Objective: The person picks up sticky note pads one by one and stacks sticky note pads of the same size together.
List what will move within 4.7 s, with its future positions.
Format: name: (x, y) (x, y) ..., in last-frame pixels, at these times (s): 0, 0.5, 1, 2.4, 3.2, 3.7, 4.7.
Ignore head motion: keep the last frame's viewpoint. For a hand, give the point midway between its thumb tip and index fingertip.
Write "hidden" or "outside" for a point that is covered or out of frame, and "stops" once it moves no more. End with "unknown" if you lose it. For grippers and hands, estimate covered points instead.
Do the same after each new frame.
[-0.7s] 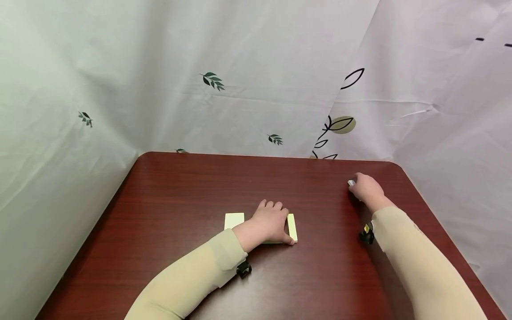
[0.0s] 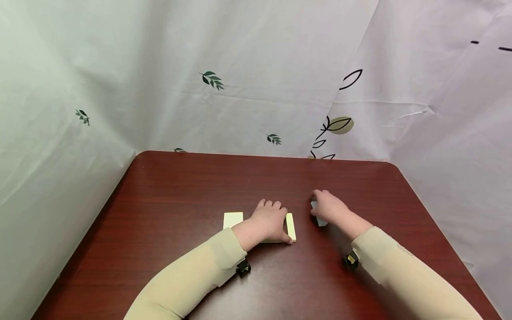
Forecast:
narrow light blue sticky note pad: (318, 213) (306, 226) (307, 224) (306, 217) (305, 224) stops
right hand: (312, 205) (299, 218) (301, 220) (307, 219) (301, 218) (300, 219) (302, 225)

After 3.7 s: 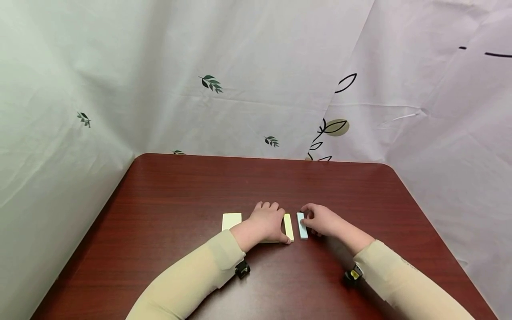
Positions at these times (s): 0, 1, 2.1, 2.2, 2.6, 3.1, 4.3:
narrow light blue sticky note pad: (302, 225) (302, 226) (293, 225) (294, 226) (291, 225) stops
left hand: (284, 231) (284, 231) (284, 231) (283, 231) (282, 232) (281, 231) (270, 230)
right hand: (298, 219) (300, 226) (290, 220) stops

